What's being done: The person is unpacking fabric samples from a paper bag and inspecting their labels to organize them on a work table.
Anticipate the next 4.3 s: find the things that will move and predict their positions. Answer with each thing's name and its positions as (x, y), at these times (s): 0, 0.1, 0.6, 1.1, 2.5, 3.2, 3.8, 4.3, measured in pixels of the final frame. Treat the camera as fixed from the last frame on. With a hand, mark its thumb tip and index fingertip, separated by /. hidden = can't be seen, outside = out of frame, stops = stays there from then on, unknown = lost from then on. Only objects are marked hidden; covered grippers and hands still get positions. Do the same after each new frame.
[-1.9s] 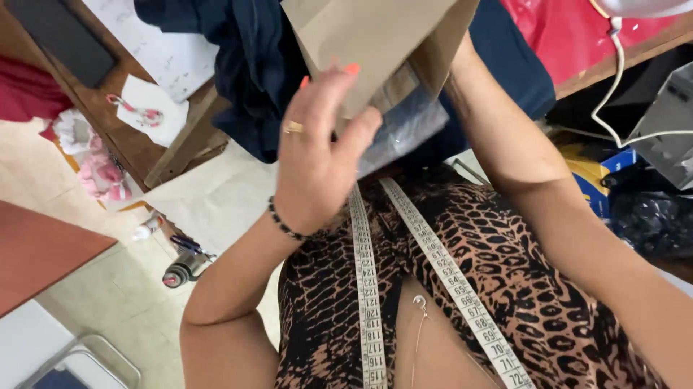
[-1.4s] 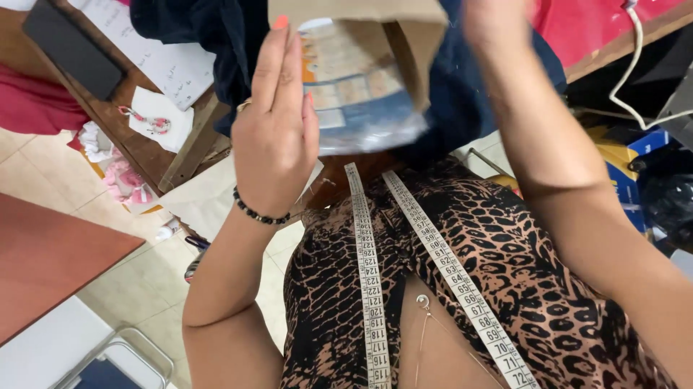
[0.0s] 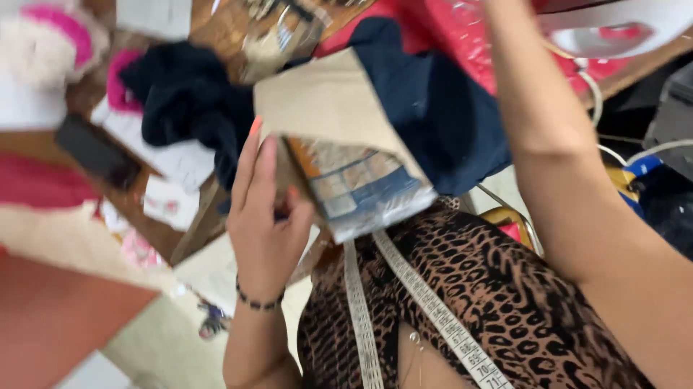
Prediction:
brown paper bag: (325, 117) (326, 115) (320, 123) (335, 120) (312, 116) (282, 130) (135, 148) outside
stack of plastic fabric patch packets: (363, 189) (357, 173) (316, 117) (353, 148) (403, 133) (402, 125) (435, 91) (460, 29)
left hand: (282, 188)/(273, 141) (287, 182)/(278, 127) (282, 166)/(285, 108) (307, 188)/(325, 142) (249, 129)/(235, 112) (222, 176)/(218, 158) (109, 226)/(117, 195) (72, 134)/(68, 117)

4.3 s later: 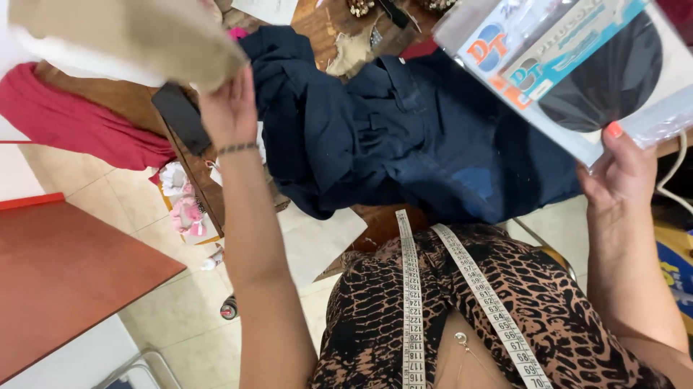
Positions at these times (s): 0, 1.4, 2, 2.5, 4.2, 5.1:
stack of plastic fabric patch packets: (574, 65) (527, 64) (454, 132) (454, 169) (421, 165) (452, 161)
navy fabric packet with orange label: hidden hidden hidden hidden (371, 134) (403, 130)
right hand: (607, 128)/(626, 98) (575, 136)/(597, 97) (517, 149)/(516, 117) (513, 155)/(501, 138) (518, 139)/(524, 160) (482, 157)/(477, 144)

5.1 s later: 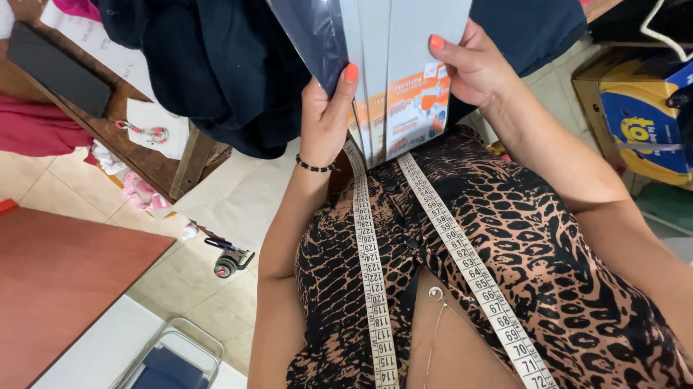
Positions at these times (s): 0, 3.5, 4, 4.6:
stack of plastic fabric patch packets: (395, 65) hidden (449, 53) (360, 97)
navy fabric packet with orange label: (314, 38) (300, 43) (378, 108) (400, 39)
left hand: (350, 72)/(357, 76) (264, 48)/(248, 26) (346, 70)/(340, 71) (312, 31)/(310, 33)

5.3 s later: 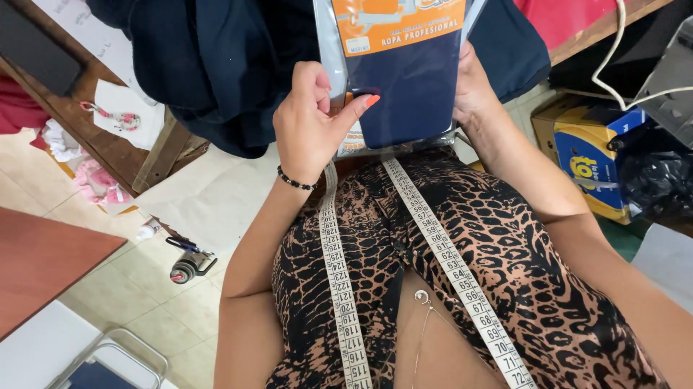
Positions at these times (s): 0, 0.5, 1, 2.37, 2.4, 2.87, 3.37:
stack of plastic fabric patch packets: (344, 86) (379, 5) (414, 21) (255, 26) (264, 34) (121, 16) outside
navy fabric packet with orange label: (401, 54) (322, 52) (326, 41) outside outside outside outside
left hand: (374, 101)/(322, 92) (326, 98)/(295, 55) (337, 98)/(293, 56) (301, 75)/(288, 42) (292, 75)/(286, 44) (185, 60)/(151, 9) (288, 66)/(285, 2)
right hand: (408, 81)/(411, 59) (389, 78)/(392, 27) (391, 70)/(403, 22) outside outside outside (396, 77)/outside

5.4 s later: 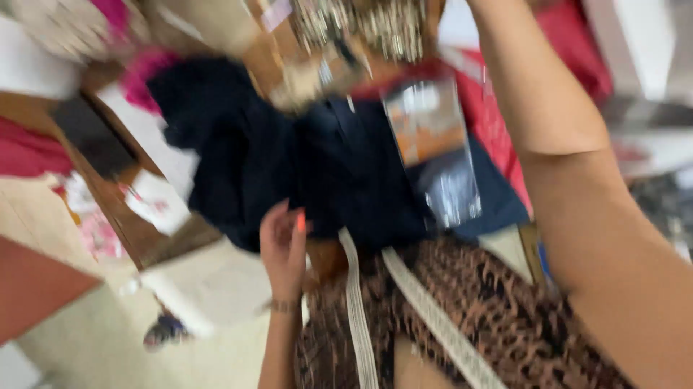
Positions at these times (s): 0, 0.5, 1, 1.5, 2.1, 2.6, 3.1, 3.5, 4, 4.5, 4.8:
navy fabric packet with orange label: (433, 151) (449, 173) (410, 179) (417, 185) (419, 191) (418, 191) stops
left hand: (302, 224)/(288, 205) (415, 209)/(404, 184) (402, 185)/(385, 157) (407, 206)/(397, 174) (408, 207)/(393, 172) (409, 209)/(398, 176) (408, 209)/(397, 178) (408, 209)/(396, 177) stops

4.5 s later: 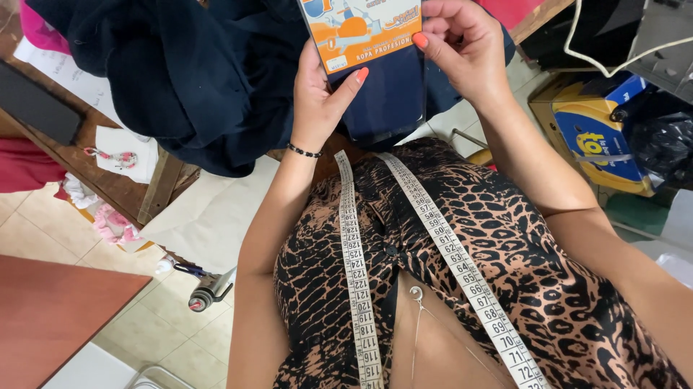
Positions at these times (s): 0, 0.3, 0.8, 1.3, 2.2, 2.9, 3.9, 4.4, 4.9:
navy fabric packet with orange label: (368, 51) (368, 52) (368, 52) (368, 52) (368, 53) (368, 53) (381, 63) (322, 53) (343, 20)
left hand: (363, 71)/(335, 27) (363, 72)/(333, 26) (363, 72)/(334, 28) (364, 72)/(336, 28) (363, 73)/(335, 30) (363, 73)/(335, 32) (367, 83)/(355, 54) (294, 40)/(278, 19) (329, 60)/(337, 37)

